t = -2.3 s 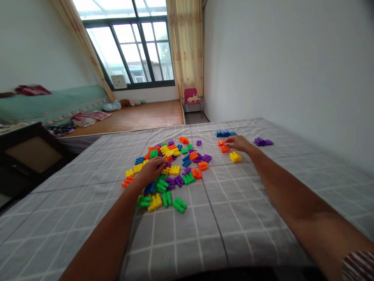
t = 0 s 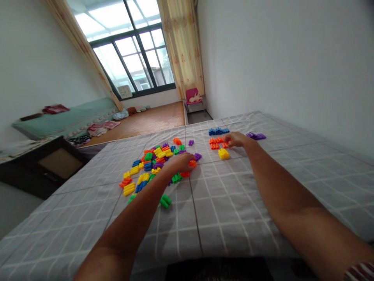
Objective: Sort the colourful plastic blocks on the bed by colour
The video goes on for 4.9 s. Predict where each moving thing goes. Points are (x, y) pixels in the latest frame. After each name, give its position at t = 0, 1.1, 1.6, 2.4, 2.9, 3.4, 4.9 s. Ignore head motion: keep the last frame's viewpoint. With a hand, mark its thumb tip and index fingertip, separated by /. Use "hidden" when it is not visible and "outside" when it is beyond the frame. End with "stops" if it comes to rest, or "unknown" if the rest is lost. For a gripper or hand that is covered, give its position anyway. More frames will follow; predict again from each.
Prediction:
orange plastic block: (192, 164) (218, 139) (217, 140) hidden hidden hidden hidden
orange plastic block: (185, 174) hidden hidden (185, 169) (196, 154) (222, 137) hidden
left hand: (193, 168)/(195, 161) (216, 140)/(212, 135) (212, 144)/(212, 136) (172, 164)/(176, 162) (194, 159)/(197, 152) (214, 139)/(213, 136) (210, 139)/(210, 133)
right hand: (229, 147)/(225, 144) (225, 139)/(225, 138) (225, 146)/(224, 143) (185, 175)/(180, 174) (199, 157)/(194, 151) (223, 131)/(223, 126) (227, 131)/(223, 129)

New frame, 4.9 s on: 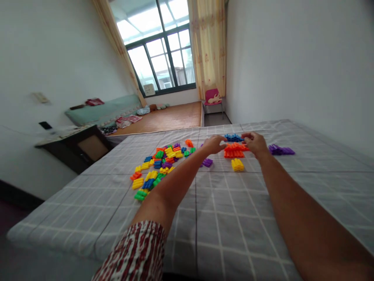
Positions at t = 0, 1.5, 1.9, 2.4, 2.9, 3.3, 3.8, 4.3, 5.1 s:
orange plastic block: hidden (187, 147) (212, 146) (246, 144) hidden hidden hidden hidden hidden
orange plastic block: hidden hidden hidden (174, 165) (174, 165) (175, 164) (173, 155) (218, 136) (251, 145)
left hand: (224, 146)/(225, 139) (184, 152)/(188, 146) (197, 159)/(200, 148) (166, 155)/(169, 152) (164, 161)/(169, 158) (169, 165)/(172, 163) (167, 159)/(167, 158) (163, 157)/(167, 157) (159, 155)/(161, 156)
right hand: (245, 138)/(241, 136) (206, 155)/(203, 153) (212, 147)/(215, 143) (245, 141)/(251, 142) (232, 136)/(237, 135) (175, 167)/(174, 163) (170, 158)/(172, 151) (216, 142)/(217, 134) (258, 147)/(251, 140)

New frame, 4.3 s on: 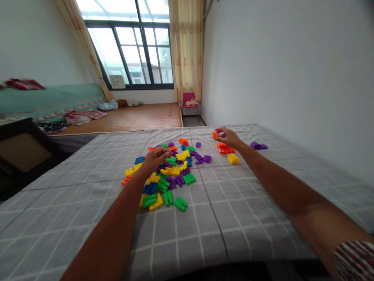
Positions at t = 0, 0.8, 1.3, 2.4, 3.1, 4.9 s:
orange plastic block: (216, 134) (238, 143) hidden hidden hidden hidden
orange plastic block: (185, 143) (185, 143) (185, 143) (200, 153) (227, 142) hidden
left hand: (172, 154)/(171, 155) (162, 153)/(161, 155) (160, 160)/(162, 160) (161, 161)/(163, 160) (161, 160)/(163, 160) (158, 162)/(162, 162)
right hand: (216, 140)/(215, 133) (243, 144)/(238, 139) (191, 142)/(188, 139) (203, 156)/(200, 151) (230, 144)/(227, 139) unknown

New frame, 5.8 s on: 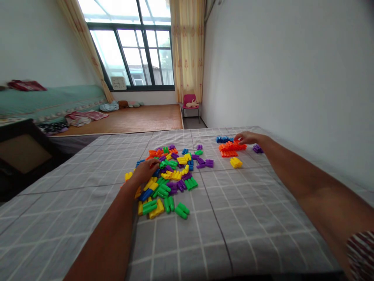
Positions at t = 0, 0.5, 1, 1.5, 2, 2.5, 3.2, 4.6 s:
purple plastic block: (181, 186) (181, 186) (181, 186) (175, 187) (191, 168) (267, 137) (271, 142) (265, 148)
left hand: (160, 164)/(161, 164) (157, 163)/(159, 162) (162, 167)/(167, 165) (160, 165)/(164, 163) (160, 165)/(164, 163) (160, 163)/(162, 162) (186, 164)/(185, 163) (173, 152)/(176, 150)
right hand: (240, 145)/(235, 142) (239, 141)/(233, 137) (185, 164)/(178, 162) (175, 191)/(169, 186) (192, 175)/(190, 169) (262, 139)/(261, 135) (268, 143)/(271, 140) (274, 139)/(273, 135)

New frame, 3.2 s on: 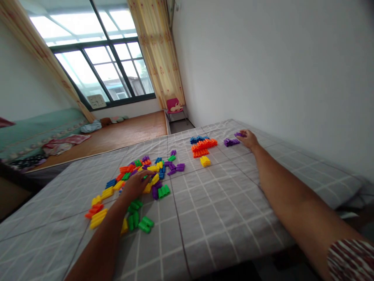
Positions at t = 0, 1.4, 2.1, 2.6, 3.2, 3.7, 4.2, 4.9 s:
purple plastic block: (240, 134) (235, 141) hidden hidden hidden hidden hidden hidden
purple plastic block: hidden hidden hidden (168, 164) (199, 150) (233, 149) stops
purple plastic block: (181, 167) (181, 167) (181, 167) (181, 167) (181, 167) (181, 167) (181, 167) (191, 176)
narrow purple plastic block: hidden (172, 173) (177, 172) (186, 190) stops
left hand: (152, 176)/(155, 174) (136, 168)/(141, 164) (178, 173)/(183, 168) (169, 168)/(171, 162) (199, 158)/(197, 151) (183, 172)/(185, 171) (183, 194)/(183, 185) (177, 177)/(182, 170)
right hand: (237, 136)/(239, 132) (240, 131)/(239, 128) (222, 141)/(215, 137) (222, 141)/(216, 137) (202, 148)/(198, 146) (231, 147)/(232, 145) (232, 150)/(234, 148) (193, 182)/(185, 179)

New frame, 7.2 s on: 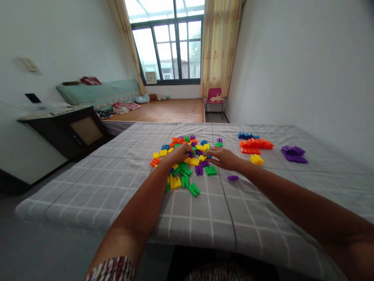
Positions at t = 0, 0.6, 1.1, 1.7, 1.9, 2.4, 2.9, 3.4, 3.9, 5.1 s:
purple plastic block: (192, 153) (194, 147) (241, 135) (303, 157) stops
left hand: (187, 155)/(194, 153) (195, 149)/(191, 149) (199, 152)/(198, 151) (199, 152)/(198, 153) (199, 153)/(198, 153) (193, 157)/(196, 157) (186, 151)/(188, 150) (189, 153)/(194, 148) (188, 148)/(186, 152) (187, 148)/(186, 152)
right hand: (210, 161)/(205, 159) (199, 153)/(196, 146) (241, 141)/(240, 132) (309, 158)/(308, 154) (309, 159)/(306, 155) (259, 136)/(253, 131) (196, 153)/(191, 143) (198, 146)/(197, 144) (194, 148)/(194, 147) (192, 151)/(193, 146)

